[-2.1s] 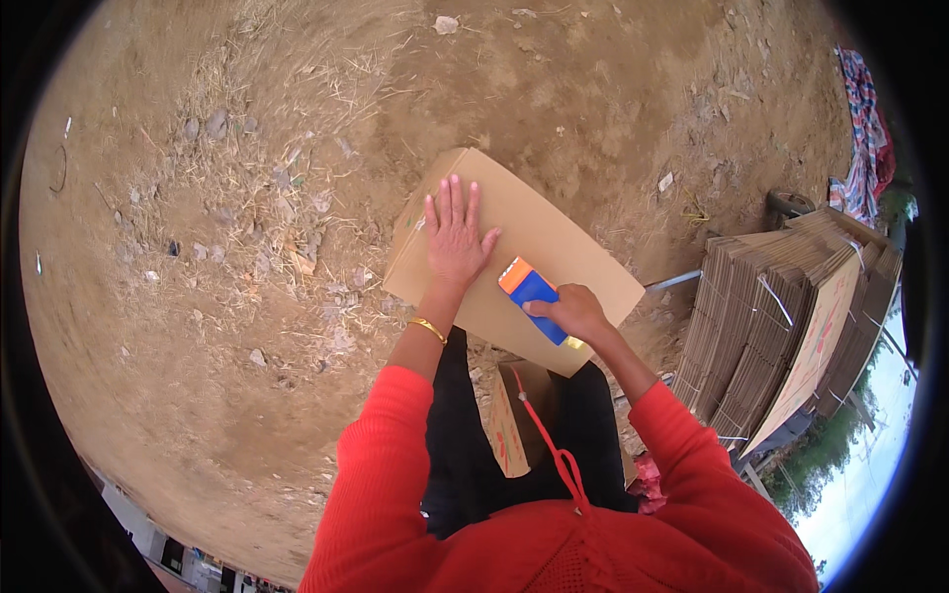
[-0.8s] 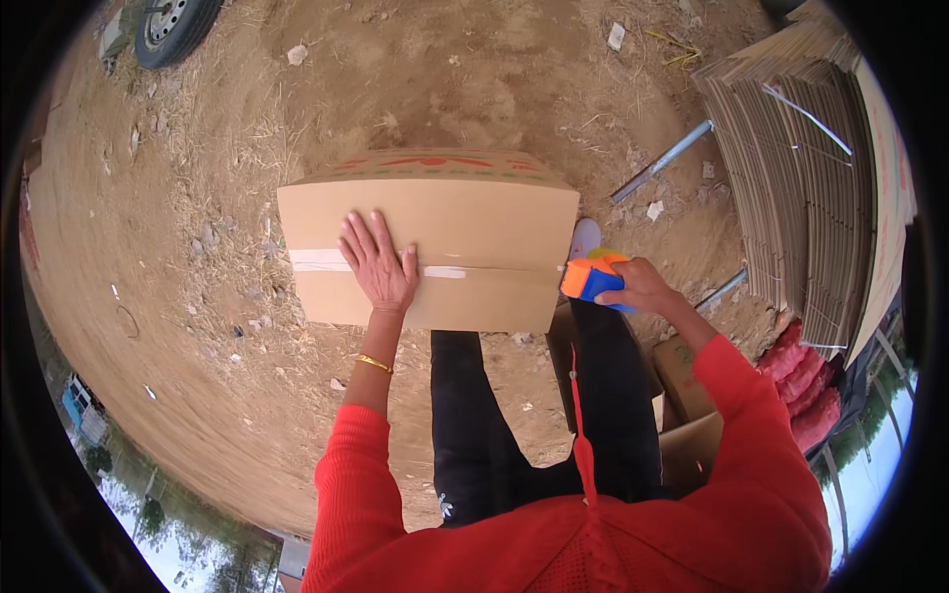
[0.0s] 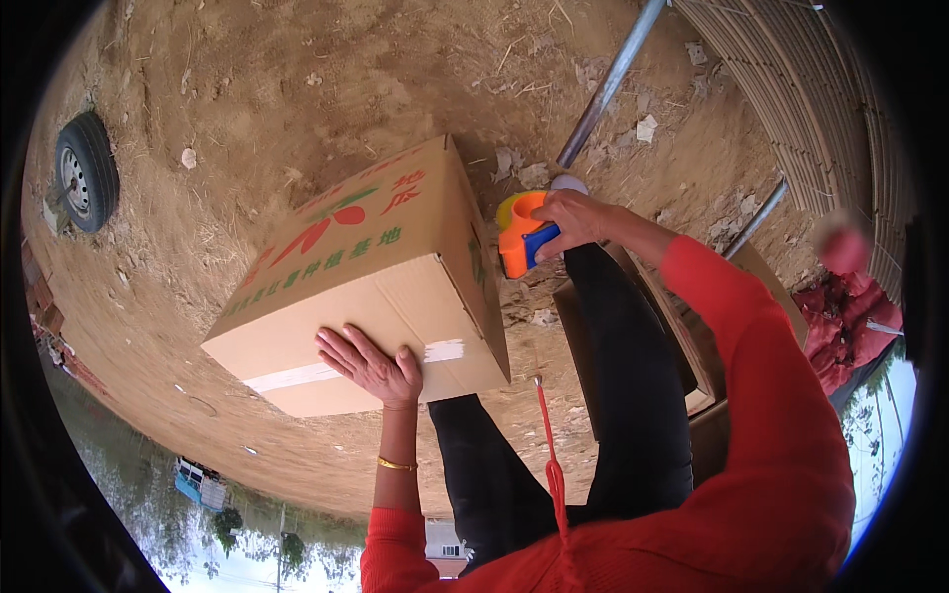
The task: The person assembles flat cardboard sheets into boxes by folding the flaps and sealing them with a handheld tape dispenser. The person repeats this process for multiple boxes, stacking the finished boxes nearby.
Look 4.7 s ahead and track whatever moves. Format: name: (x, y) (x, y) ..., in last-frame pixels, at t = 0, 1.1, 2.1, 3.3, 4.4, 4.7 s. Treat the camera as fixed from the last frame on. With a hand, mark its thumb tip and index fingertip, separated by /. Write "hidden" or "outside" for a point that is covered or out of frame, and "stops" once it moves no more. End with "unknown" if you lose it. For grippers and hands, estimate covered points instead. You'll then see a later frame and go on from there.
printed brown cardboard box: (374, 282) (374, 279) (357, 283) (290, 238) stops
orange and blue tape dispenser: (529, 233) (561, 259) (505, 268) (283, 396) (323, 407) (348, 384)
left hand: (401, 344)/(343, 322) (434, 342)/(399, 305) (234, 329)/(210, 336) (225, 379)/(242, 371) (179, 181)/(186, 182) (248, 167)/(255, 173)
right hand: (545, 259)/(543, 222) (538, 260)/(567, 262) (504, 281)/(523, 276) (296, 435)/(309, 377) (319, 451)/(344, 407) (342, 428)/(369, 388)

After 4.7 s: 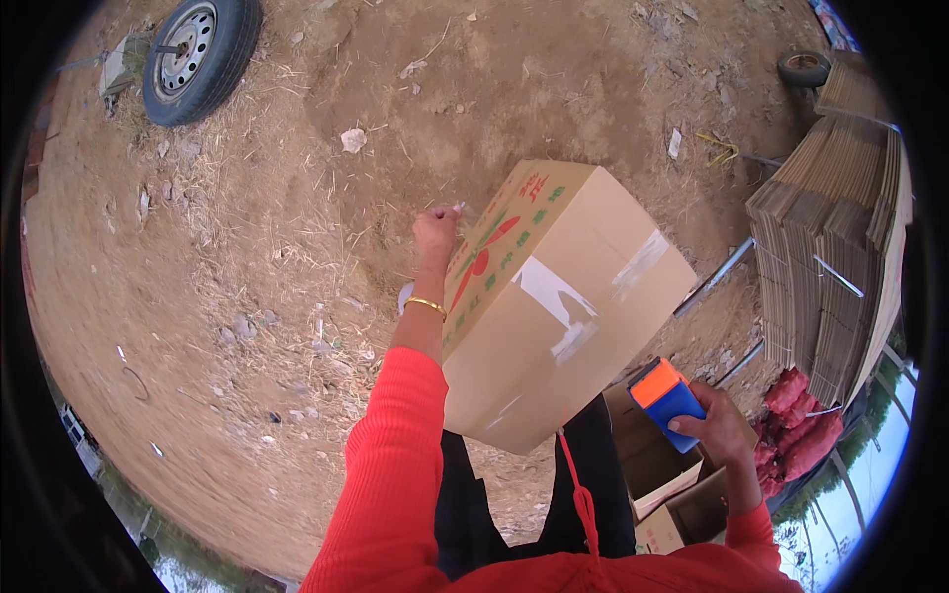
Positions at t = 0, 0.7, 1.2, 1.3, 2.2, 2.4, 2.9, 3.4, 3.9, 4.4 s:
printed brown cardboard box: (556, 299) (556, 299) (564, 311) (570, 316) (502, 280) (498, 278) (493, 281) (483, 287) (520, 300) (548, 302)
orange and blue tape dispenser: (669, 402) (654, 397) (642, 384) (644, 386) (584, 318) (584, 318) (580, 342) (596, 300) (625, 343) (607, 405)
left hand: (455, 207)/(453, 215) (509, 210)/(489, 204) (540, 240)/(511, 220) (559, 260)/(519, 226) (468, 220)/(438, 244) (471, 220)/(436, 243) (484, 223)/(446, 232) (486, 209)/(464, 212) (547, 257)/(516, 217) (602, 377)/(601, 371)
right hand: (671, 424)/(675, 405) (652, 415)/(663, 401) (645, 407)/(661, 394) (648, 411)/(664, 396) (584, 331)/(583, 323) (582, 328)/(584, 324) (574, 316)/(574, 332) (582, 279)/(592, 299) (621, 344)/(623, 352) (598, 440)/(621, 413)

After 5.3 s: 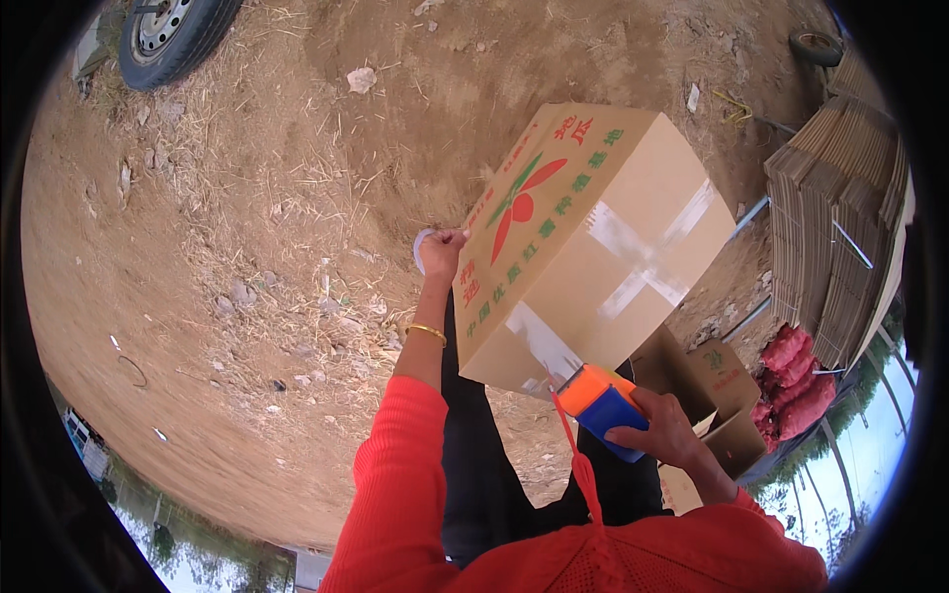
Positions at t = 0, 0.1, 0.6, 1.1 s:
orange and blue tape dispenser: (605, 411) (606, 408) (609, 401) (600, 381)
left hand: (465, 234)/(462, 239) (482, 240)/(478, 245) (496, 239)/(488, 230) (548, 281)/(507, 251)
right hand: (608, 436)/(631, 416) (610, 435)/(632, 414) (612, 426)/(635, 406) (601, 407)/(618, 381)

